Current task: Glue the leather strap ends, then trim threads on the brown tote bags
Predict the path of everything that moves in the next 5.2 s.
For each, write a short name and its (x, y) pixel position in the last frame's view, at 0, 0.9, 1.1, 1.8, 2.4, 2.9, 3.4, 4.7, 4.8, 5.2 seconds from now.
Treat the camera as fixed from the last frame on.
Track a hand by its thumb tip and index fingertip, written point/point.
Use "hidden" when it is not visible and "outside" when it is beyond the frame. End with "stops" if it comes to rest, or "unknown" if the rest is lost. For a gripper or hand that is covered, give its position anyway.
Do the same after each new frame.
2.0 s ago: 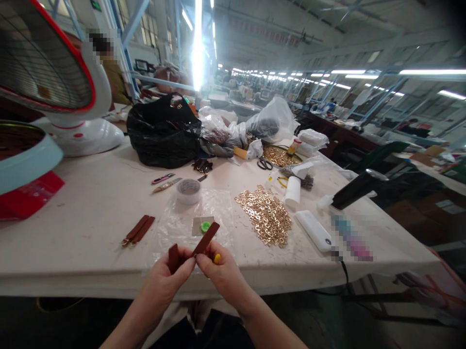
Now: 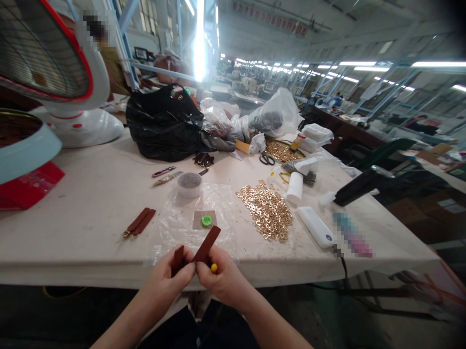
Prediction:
brown leather strap with gold clasp: (208, 243) (199, 235) (193, 228) (196, 239) (108, 225) (111, 221) stops
brown leather strap with gold clasp: hidden hidden hidden hidden hidden (176, 228) (213, 237) (214, 245) (212, 244) (210, 238)
small bunch of brown leather straps: (178, 259) (170, 253) (166, 249) (171, 259) (149, 256) (133, 253) (167, 260) (174, 271) (175, 268) (177, 258)
yellow-handled awl: (214, 268) (213, 255) (213, 254) (210, 262) (211, 257) (200, 260) (220, 250) (216, 259) (217, 257) (213, 251)
left hand: (198, 265)/(189, 269) (191, 254)/(185, 260) (190, 248)/(186, 253) (189, 260)/(184, 265) (118, 232)/(112, 241) (149, 248)/(147, 256) (194, 266)/(189, 260) (195, 265)/(193, 270) (194, 262)/(194, 269) (196, 256)/(192, 263)
right hand: (198, 268)/(196, 267) (191, 256)/(195, 259) (190, 255)/(194, 253) (187, 260)/(191, 263) (187, 256)/(189, 259) (182, 256)/(180, 254) (198, 248)/(201, 255) (195, 256)/(197, 265) (197, 252)/(197, 261) (195, 247)/(193, 256)

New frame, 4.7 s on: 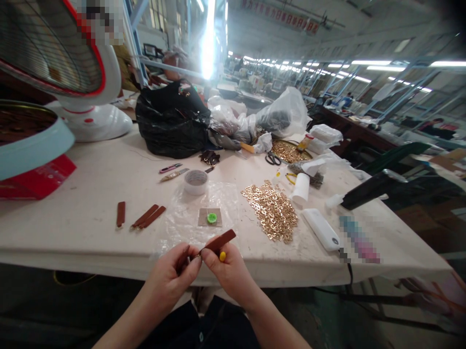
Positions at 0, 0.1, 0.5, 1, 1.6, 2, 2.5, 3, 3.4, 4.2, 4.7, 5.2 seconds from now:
brown leather strap with gold clasp: (220, 241) (218, 240) (216, 235) (201, 221) (197, 220) (196, 220) (206, 222) (204, 229) (211, 234) (211, 241) (212, 229) (214, 231)
small bunch of brown leather straps: (181, 265) (182, 262) (184, 252) (172, 237) (168, 237) (167, 240) (175, 245) (173, 244) (179, 250) (182, 255) (171, 247) (172, 249)
yellow-handled awl: (222, 256) (223, 254) (220, 248) (244, 215) (231, 212) (241, 213) (246, 234) (248, 245) (227, 248) (217, 255) (221, 249) (220, 251)
left hand: (202, 260)/(199, 265) (201, 257)/(200, 264) (203, 251)/(199, 258) (191, 236)/(187, 239) (189, 233)/(182, 237) (188, 237)/(181, 239) (195, 242)/(191, 245) (192, 245)/(188, 248) (199, 250)/(195, 256) (199, 256)/(192, 261) (196, 248)/(191, 254) (195, 253)/(191, 255)
right hand: (202, 251)/(203, 260) (205, 248)/(203, 256) (202, 242)/(199, 251) (241, 202)/(232, 213) (225, 201)/(221, 211) (236, 200)/(230, 210) (249, 215)/(234, 229) (244, 226)/(233, 241) (207, 240)/(204, 250) (199, 260)/(201, 262) (200, 247)/(199, 248) (196, 250)/(200, 255)

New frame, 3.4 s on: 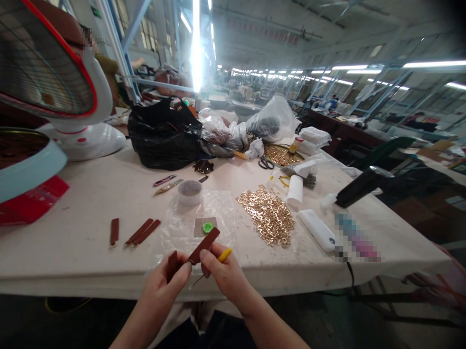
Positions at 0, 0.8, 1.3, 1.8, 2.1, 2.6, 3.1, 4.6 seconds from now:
brown leather strap with gold clasp: (205, 245) (206, 252) (206, 241) (207, 242) (208, 242) (212, 260) (211, 265) (206, 267)
small bunch of brown leather straps: (172, 265) (176, 270) (165, 263) (166, 265) (165, 265) (169, 268) (172, 270) (177, 274)
yellow-handled awl: (221, 259) (212, 267) (215, 260) (214, 263) (215, 263) (214, 273) (214, 280) (211, 277)
right hand: (200, 252)/(198, 263) (194, 274)/(196, 276) (193, 260)/(193, 261) (189, 264)/(195, 269) (192, 263)/(194, 265) (189, 274)/(191, 262) (195, 271)/(191, 264) (195, 271)/(192, 274)

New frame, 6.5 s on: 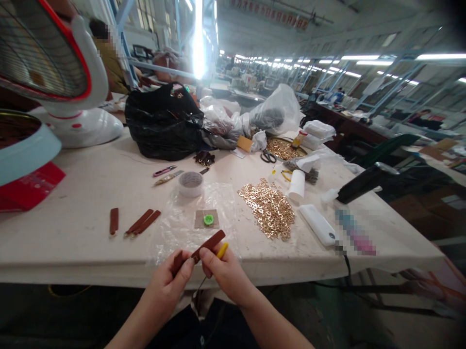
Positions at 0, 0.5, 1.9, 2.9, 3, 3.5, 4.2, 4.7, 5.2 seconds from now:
brown leather strap with gold clasp: (209, 244) (210, 240) (193, 223) (203, 223) (203, 224) (208, 234) (214, 241) (218, 241) (218, 245)
small bunch of brown leather straps: (178, 262) (184, 261) (168, 243) (175, 245) (176, 245) (178, 247) (181, 253) (181, 253) (184, 261)
yellow-handled awl: (220, 254) (219, 250) (229, 215) (244, 234) (247, 233) (230, 245) (222, 252) stops
left hand: (196, 259)/(196, 269) (198, 256)/(197, 265) (188, 238)/(182, 244) (196, 242)/(192, 247) (196, 242)/(191, 249) (198, 245)/(192, 253) (199, 250)/(192, 259) (202, 253)/(196, 257) (202, 259)/(195, 265)
right hand: (202, 250)/(204, 264) (198, 248)/(203, 258) (222, 206)/(219, 211) (238, 219)/(229, 227) (241, 218)/(232, 228) (216, 237)/(212, 245) (200, 254)/(201, 259) (204, 256)/(207, 257) (203, 260)/(205, 256)

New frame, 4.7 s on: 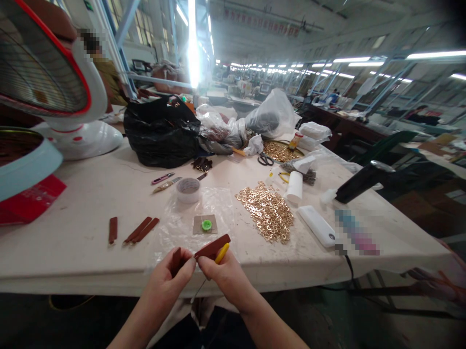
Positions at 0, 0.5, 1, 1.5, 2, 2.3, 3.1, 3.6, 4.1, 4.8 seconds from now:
brown leather strap with gold clasp: (213, 247) (213, 251) (213, 252) (212, 251) (211, 249) (212, 250) (205, 240) (207, 243) stops
small bunch of brown leather straps: (176, 261) (180, 268) (183, 269) (179, 268) (176, 268) (178, 265) (164, 254) (173, 265) stops
left hand: (197, 260)/(191, 264) (197, 265)/(190, 272) (196, 266)/(190, 272) (190, 255)/(188, 271) (187, 257)/(188, 269) (193, 256)/(190, 269) (186, 251)/(187, 256) (194, 262)/(189, 267) stops
right hand: (199, 262)/(202, 264) (198, 266)/(201, 262) (196, 266)/(200, 263) (190, 262)/(200, 260) unknown

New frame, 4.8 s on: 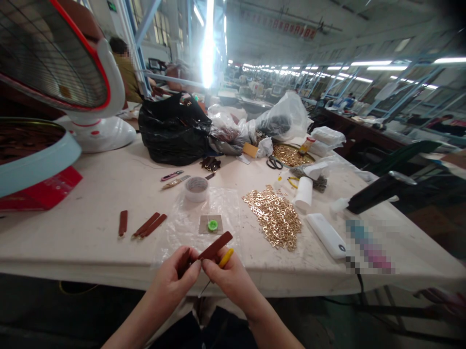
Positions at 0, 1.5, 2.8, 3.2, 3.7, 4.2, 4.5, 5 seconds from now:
left hand: (204, 263)/(198, 265) (200, 272)/(193, 275) (201, 263)/(198, 267) (204, 270)/(201, 276) (208, 271)/(203, 276) (207, 269)/(203, 275) (208, 271)/(202, 275) (206, 267)/(201, 271)
right hand: (200, 265)/(202, 266) (200, 278)/(200, 275) (201, 266)/(204, 264) (207, 275)/(205, 273) (209, 275)/(207, 272) (207, 276)/(206, 271) (206, 275)/(205, 270) (205, 270)/(210, 270)

